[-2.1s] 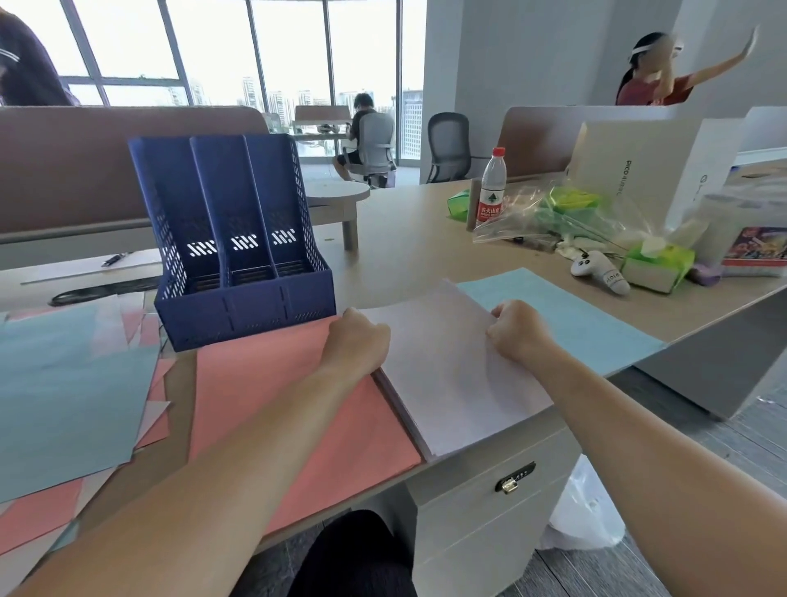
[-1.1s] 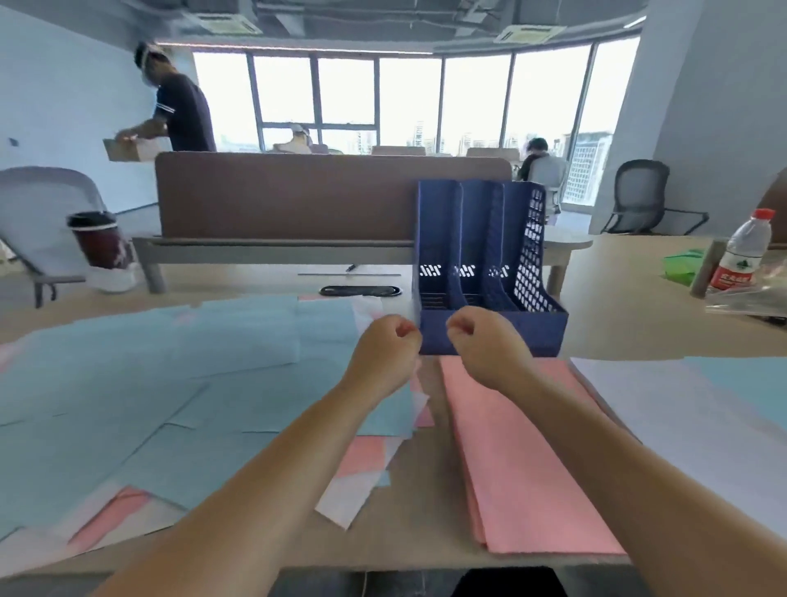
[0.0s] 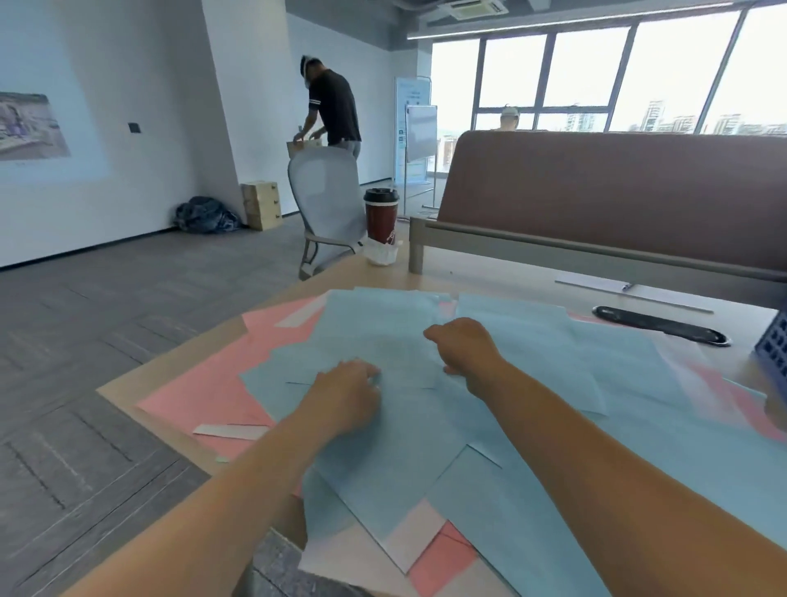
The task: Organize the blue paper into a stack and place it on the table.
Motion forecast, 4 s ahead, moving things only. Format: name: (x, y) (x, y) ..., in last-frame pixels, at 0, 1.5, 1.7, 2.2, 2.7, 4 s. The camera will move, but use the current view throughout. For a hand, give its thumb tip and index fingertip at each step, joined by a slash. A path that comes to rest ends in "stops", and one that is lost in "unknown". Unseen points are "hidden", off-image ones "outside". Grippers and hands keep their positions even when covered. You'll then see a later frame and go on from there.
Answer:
stack of blue paper: (387, 345) (365, 340) (368, 361) (345, 415) (380, 392) (536, 358)
left hand: (367, 386)/(379, 385) (359, 373)/(358, 364) (329, 374)/(326, 363) (309, 407)/(304, 407) (330, 384)/(323, 378) (456, 338)/(455, 338)
right hand: (429, 333)/(438, 346) (434, 347)/(439, 346) (449, 361)/(448, 362) (417, 380)/(430, 378) (454, 367)/(454, 371) (585, 355)/(578, 356)

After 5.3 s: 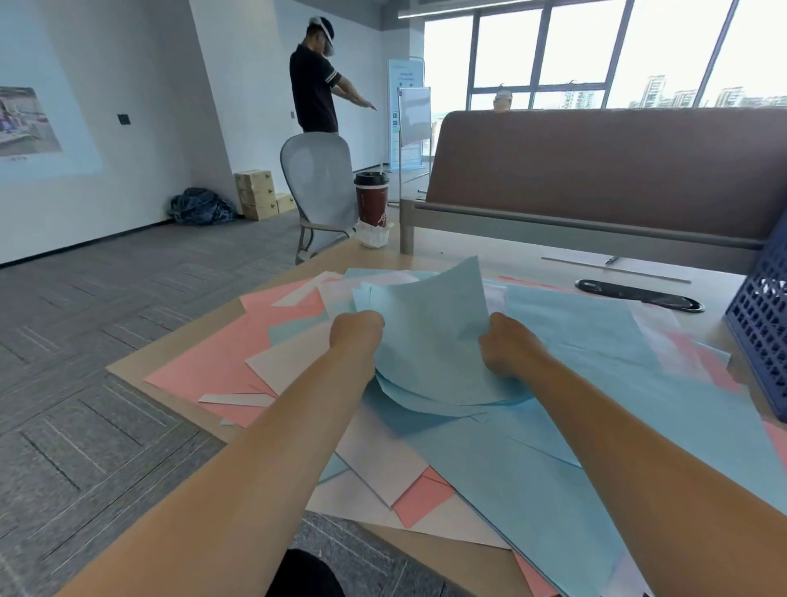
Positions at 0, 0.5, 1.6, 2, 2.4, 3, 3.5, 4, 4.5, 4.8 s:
stack of blue paper: (433, 338) (443, 336) (513, 425) (526, 425) (533, 416) (588, 365) (589, 362) (539, 367) (489, 427) (487, 426)
left hand: (380, 325)/(369, 323) (388, 337)/(386, 322) (438, 418)/(441, 417) (442, 408)/(444, 407) (457, 401)/(447, 385) (522, 342)/(516, 343) (518, 334)/(513, 333) (479, 336)/(468, 330) (399, 386)/(391, 387) (398, 384)/(386, 385)
right hand: (489, 335)/(492, 331) (500, 332)/(515, 341) (577, 407)/(617, 408) (558, 393)/(618, 412) (596, 414)/(629, 422) (671, 367)/(669, 378) (662, 366)/(667, 370) (609, 386)/(609, 382) (562, 396)/(555, 381) (557, 399)/(549, 387)

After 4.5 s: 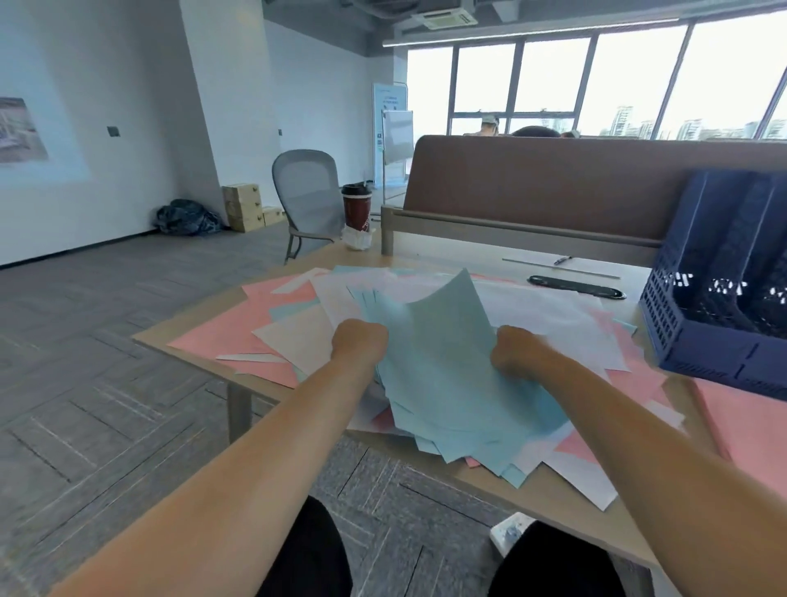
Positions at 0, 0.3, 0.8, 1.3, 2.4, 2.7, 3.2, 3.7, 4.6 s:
stack of blue paper: (445, 372) (444, 370) (449, 371) (434, 261) (429, 250) (431, 259) (438, 253) (439, 257) (447, 244)
left hand: (377, 339)/(370, 343) (376, 338)/(367, 342) (390, 343)/(398, 333) (377, 261)/(386, 225) (384, 229)/(380, 221) (390, 251)/(392, 251) (398, 227)/(389, 228) (405, 262)/(402, 253) (415, 281)/(415, 276)
right hand: (499, 347)/(497, 340) (495, 349)/(492, 344) (497, 350)/(495, 349) (484, 270)/(503, 272) (476, 252)/(473, 247) (469, 258)/(463, 259) (478, 253)/(476, 251) (470, 268)/(465, 267) (476, 291)/(473, 290)

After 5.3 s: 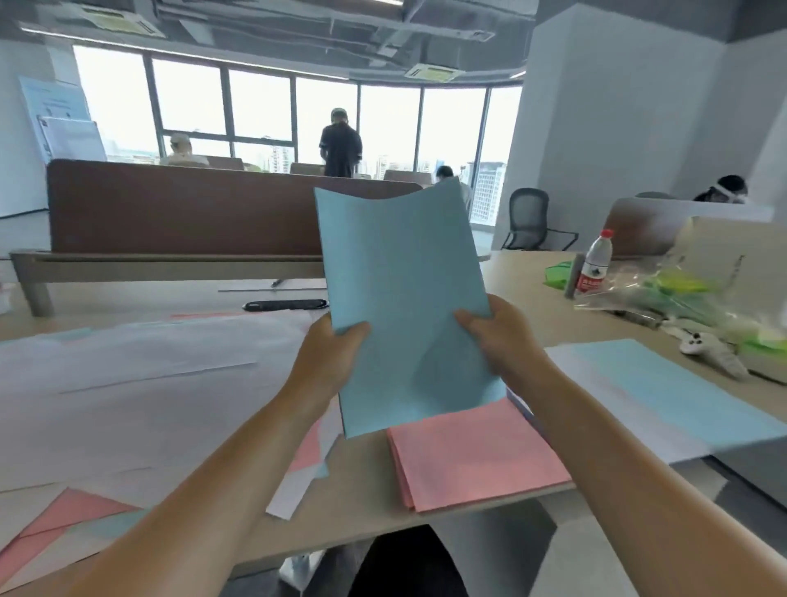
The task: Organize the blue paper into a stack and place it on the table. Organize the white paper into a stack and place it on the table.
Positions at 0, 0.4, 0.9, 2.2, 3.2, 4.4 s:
stack of blue paper: (408, 310) (573, 323) (676, 343) (701, 389) (749, 394) hidden
left hand: (363, 327)/(372, 325) (520, 325)/(532, 313) (619, 335)/(623, 339) (647, 363)/(622, 366) (615, 334)/(615, 336) (95, 398)/(107, 401)
right hand: (451, 312)/(450, 312) (618, 322)/(615, 318) (714, 340)/(709, 331) (717, 376)/(716, 363) (633, 332)/(627, 336) (154, 379)/(180, 359)

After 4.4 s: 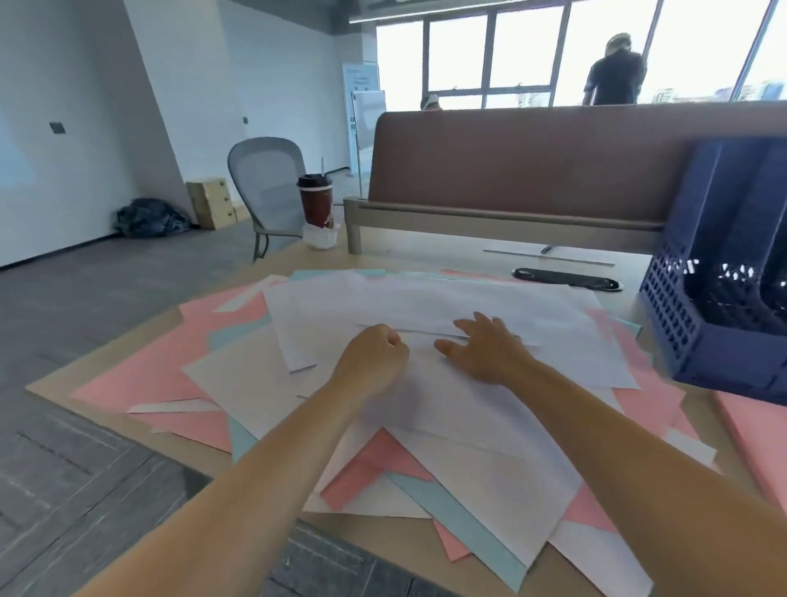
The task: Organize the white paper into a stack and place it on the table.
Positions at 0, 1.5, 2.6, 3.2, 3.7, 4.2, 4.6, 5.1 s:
second stack of white paper: (437, 345) (441, 354) (430, 398) (363, 358) (356, 351) (365, 347) (417, 322) (531, 359)
left hand: (395, 346)/(401, 350) (390, 343)/(383, 328) (379, 352)/(368, 339) (294, 326)/(284, 320) (277, 311)/(269, 319) (278, 326)/(271, 323) (339, 296)/(341, 278) (473, 319)/(478, 322)
right hand: (436, 338)/(455, 320) (436, 328)/(463, 315) (442, 353)/(449, 350) (397, 308)/(398, 315) (386, 309)/(386, 311) (391, 321)/(389, 321) (448, 319)/(449, 318) (590, 326)/(584, 330)

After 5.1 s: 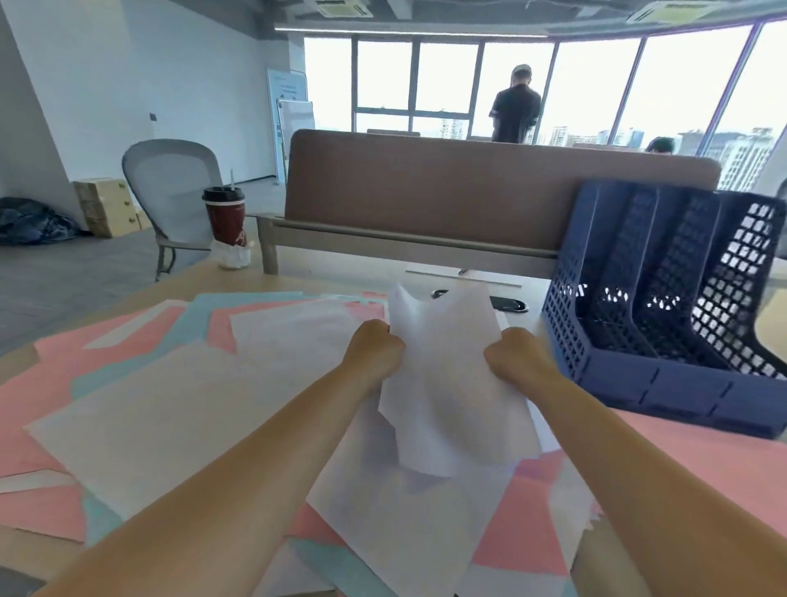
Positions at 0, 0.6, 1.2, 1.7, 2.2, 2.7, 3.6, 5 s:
second stack of white paper: (453, 379) (449, 374) (307, 361) (215, 434) (178, 472) (181, 467) (181, 436) (309, 375)
left hand: (392, 350)/(397, 353) (394, 340)/(399, 325) (233, 342)/(234, 341) (100, 424)/(93, 433) (56, 473)/(58, 480) (63, 457)/(40, 469) (52, 439)/(83, 397) (225, 352)/(230, 353)
right hand: (501, 353)/(496, 356) (505, 361)/(499, 358) (365, 354)/(365, 351) (272, 383)/(279, 388) (232, 400)/(256, 399) (244, 416)/(258, 410) (249, 391)/(274, 404) (354, 345)/(354, 348)

